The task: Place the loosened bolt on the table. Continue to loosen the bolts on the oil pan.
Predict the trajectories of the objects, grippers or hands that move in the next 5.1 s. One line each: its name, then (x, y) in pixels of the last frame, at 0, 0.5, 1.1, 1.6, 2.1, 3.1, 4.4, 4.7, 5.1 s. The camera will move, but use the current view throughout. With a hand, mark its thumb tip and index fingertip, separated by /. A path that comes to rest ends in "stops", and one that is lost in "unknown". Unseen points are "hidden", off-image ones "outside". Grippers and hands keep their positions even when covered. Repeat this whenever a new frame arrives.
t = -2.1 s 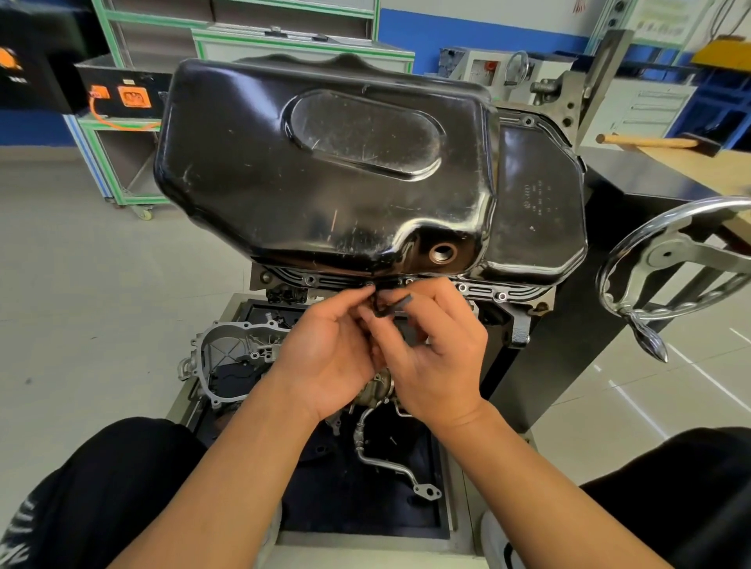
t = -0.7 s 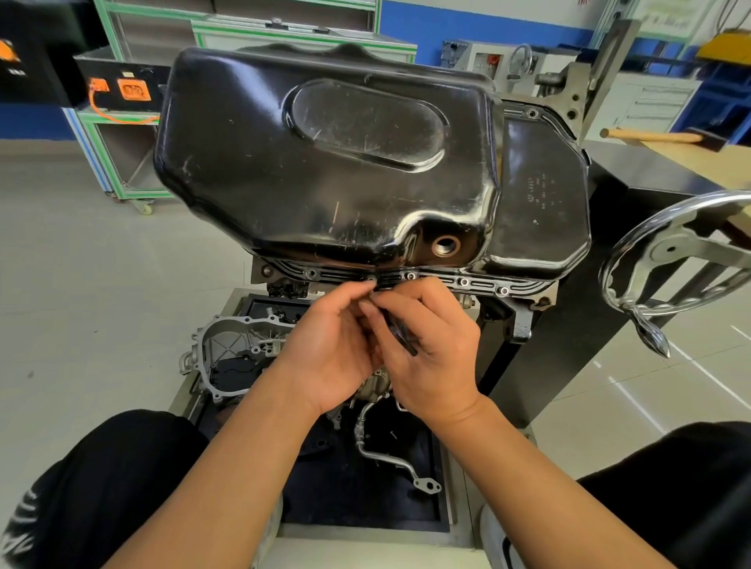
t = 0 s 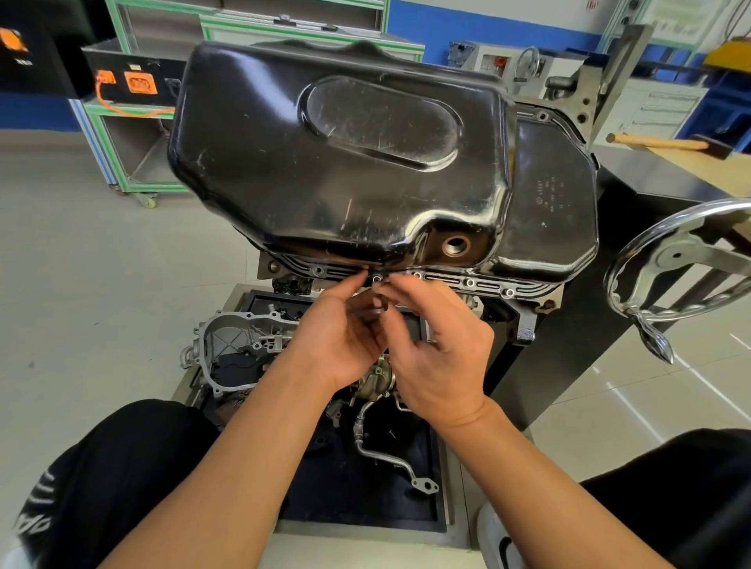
black L-shaped hex key: (385, 306) (398, 323) (400, 330) (608, 320) outside outside (453, 288) (461, 301) (449, 292)
small silver bolt: (378, 278) (375, 280) (442, 307) (516, 338) outside hidden hidden hidden hidden
left hand: (374, 275)/(389, 284) (378, 278)/(398, 279) (383, 281)/(387, 283) (519, 356)/(548, 368) outside outside (414, 293)/(434, 274) (415, 298)/(432, 277) (409, 293)/(427, 281)
right hand: (393, 298)/(395, 273) (367, 297)/(394, 274) (387, 306)/(373, 277) (643, 301)/(631, 298) outside outside (433, 290)/(427, 290) (440, 298)/(434, 303) (431, 291)/(426, 297)

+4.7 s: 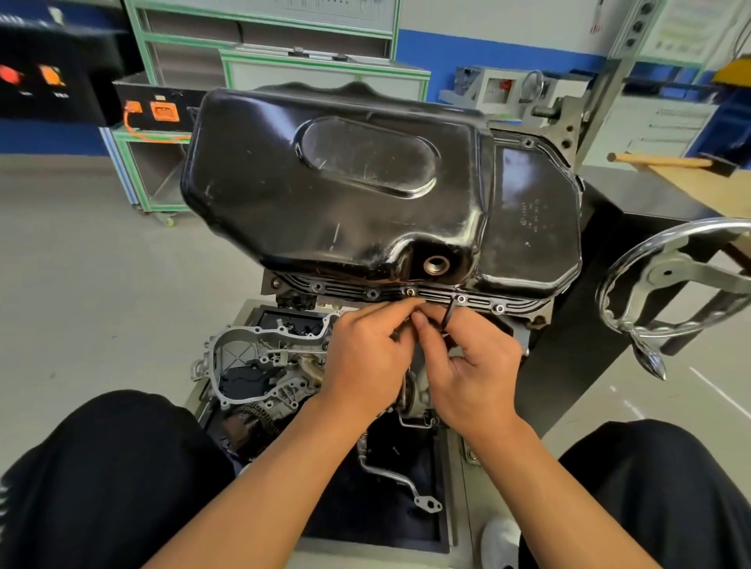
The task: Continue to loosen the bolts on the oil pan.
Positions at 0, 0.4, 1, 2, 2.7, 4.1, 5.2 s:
black L-shaped hex key: (447, 316) (437, 308) (409, 298) hidden hidden (421, 311) (425, 311)
left hand: (405, 313)/(421, 293) (400, 308)/(417, 297) (403, 300)/(416, 285) (401, 310)/(416, 285) (412, 302)/(420, 286) (393, 298)/(407, 293) (396, 300)/(410, 295)
right hand: (427, 313)/(422, 318) (419, 306)/(415, 312) (412, 311)/(416, 282) (381, 330)/(395, 325) (439, 306)/(423, 301) (405, 311)/(418, 295) (411, 311)/(416, 309)

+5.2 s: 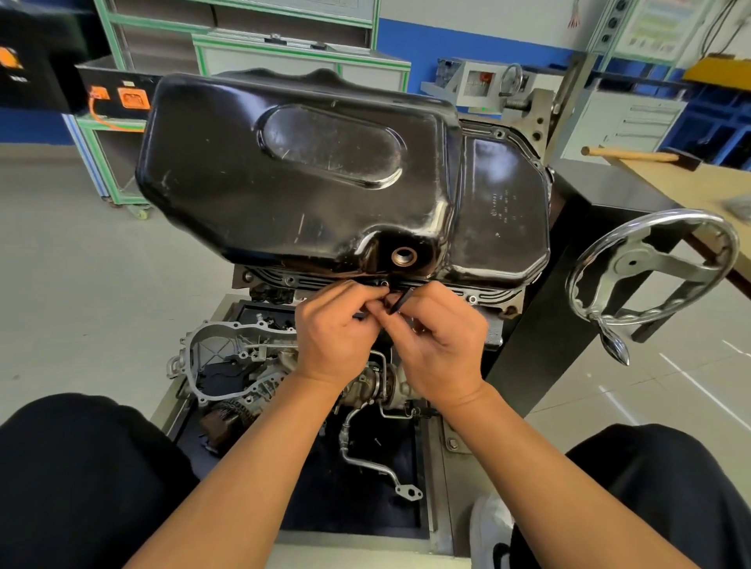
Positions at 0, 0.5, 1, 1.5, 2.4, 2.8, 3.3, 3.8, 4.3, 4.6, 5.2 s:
black L-shaped hex key: (398, 303) (379, 315) (384, 291) (408, 312) (377, 317) (388, 306) (410, 295) (377, 314) (412, 305) (371, 312) (407, 307)
right hand: (383, 303)/(388, 300) (387, 299)/(385, 281) (391, 297)/(388, 284) (388, 291)/(396, 282) (378, 307)/(384, 297) (372, 305)/(384, 292) (379, 297)/(387, 291) (380, 304)/(387, 293) (385, 298)/(392, 293) (378, 300)/(383, 293) (376, 300)/(385, 295)

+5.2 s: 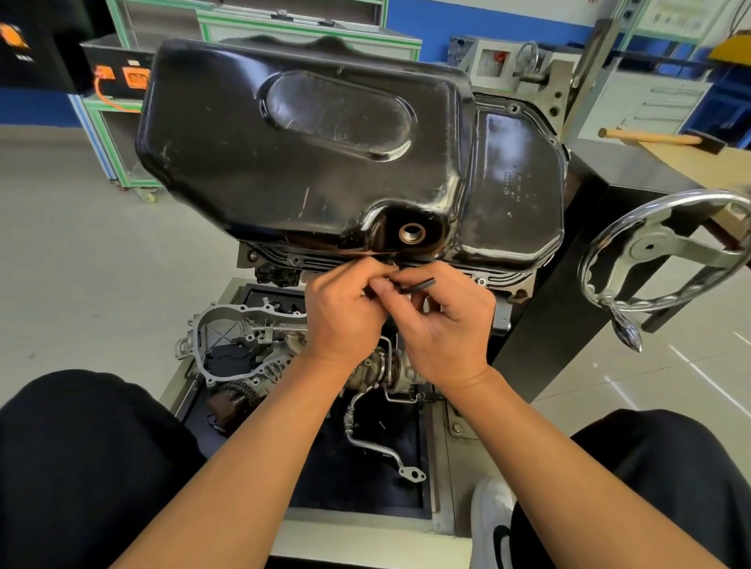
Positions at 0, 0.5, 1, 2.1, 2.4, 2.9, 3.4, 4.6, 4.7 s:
black L-shaped hex key: (414, 287) (382, 298) (401, 276) (402, 284) (397, 272) (395, 302) (408, 275) (404, 270) (395, 274)

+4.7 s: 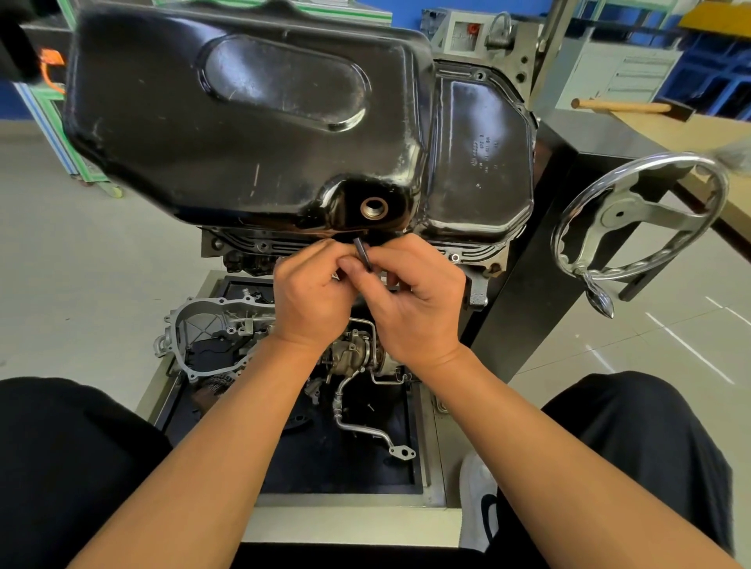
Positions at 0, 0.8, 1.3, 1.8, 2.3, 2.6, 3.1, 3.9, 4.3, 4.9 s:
black L-shaped hex key: (364, 255) (362, 283) (384, 263) (375, 274) hidden hidden hidden (362, 263) (359, 272) (353, 283)
left hand: (353, 235)/(357, 260) (353, 246)/(354, 253) (348, 266)/(360, 257) (366, 258)/(379, 270) (361, 245)/(371, 263) (364, 255)/(374, 263) (367, 246)/(376, 249) (364, 245)/(384, 248) (365, 246)/(370, 257) (363, 248)/(391, 250)
right hand: (354, 260)/(359, 252) (339, 278)/(350, 253) (389, 220)/(370, 298) (334, 266)/(339, 247) (379, 225)/(353, 270) (316, 295)/(343, 319) (371, 254)/(342, 245) (350, 268)/(342, 232) (363, 234)/(328, 272) (337, 288)/(338, 259)

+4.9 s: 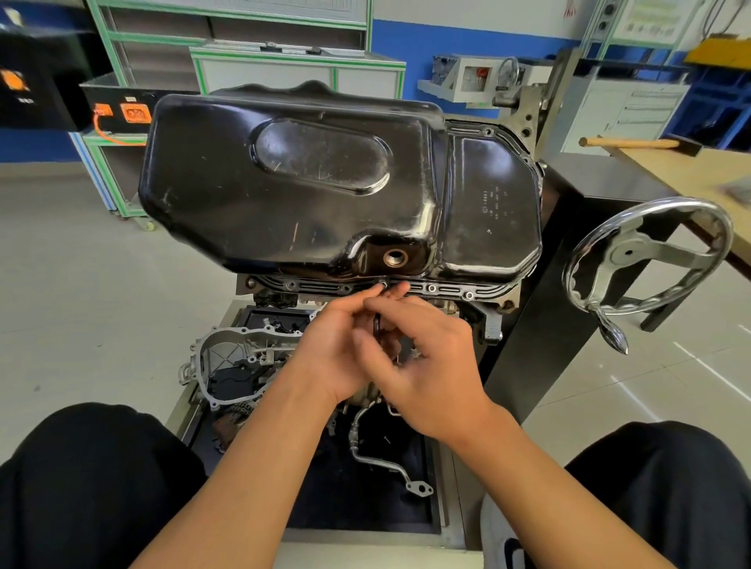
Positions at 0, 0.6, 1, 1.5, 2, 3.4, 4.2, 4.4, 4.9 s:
black L-shaped hex key: (377, 323) hidden hidden hidden hidden (376, 325) (387, 303) (398, 306) (410, 303)
left hand: (385, 289)/(411, 290) (387, 296)/(406, 295) (389, 286)/(401, 289) (388, 291)/(404, 292) (399, 290)/(408, 292) (383, 288)/(405, 293) (389, 283)/(395, 291) (387, 286)/(395, 291) (376, 293)/(387, 303)
right hand: (362, 327)/(363, 300) (344, 321)/(377, 359) (401, 298)/(382, 275) (354, 302)/(374, 344) (361, 308)/(375, 350) (346, 339)/(355, 314) (425, 265)/(396, 301) (436, 260)/(412, 304) (455, 272)/(432, 310)

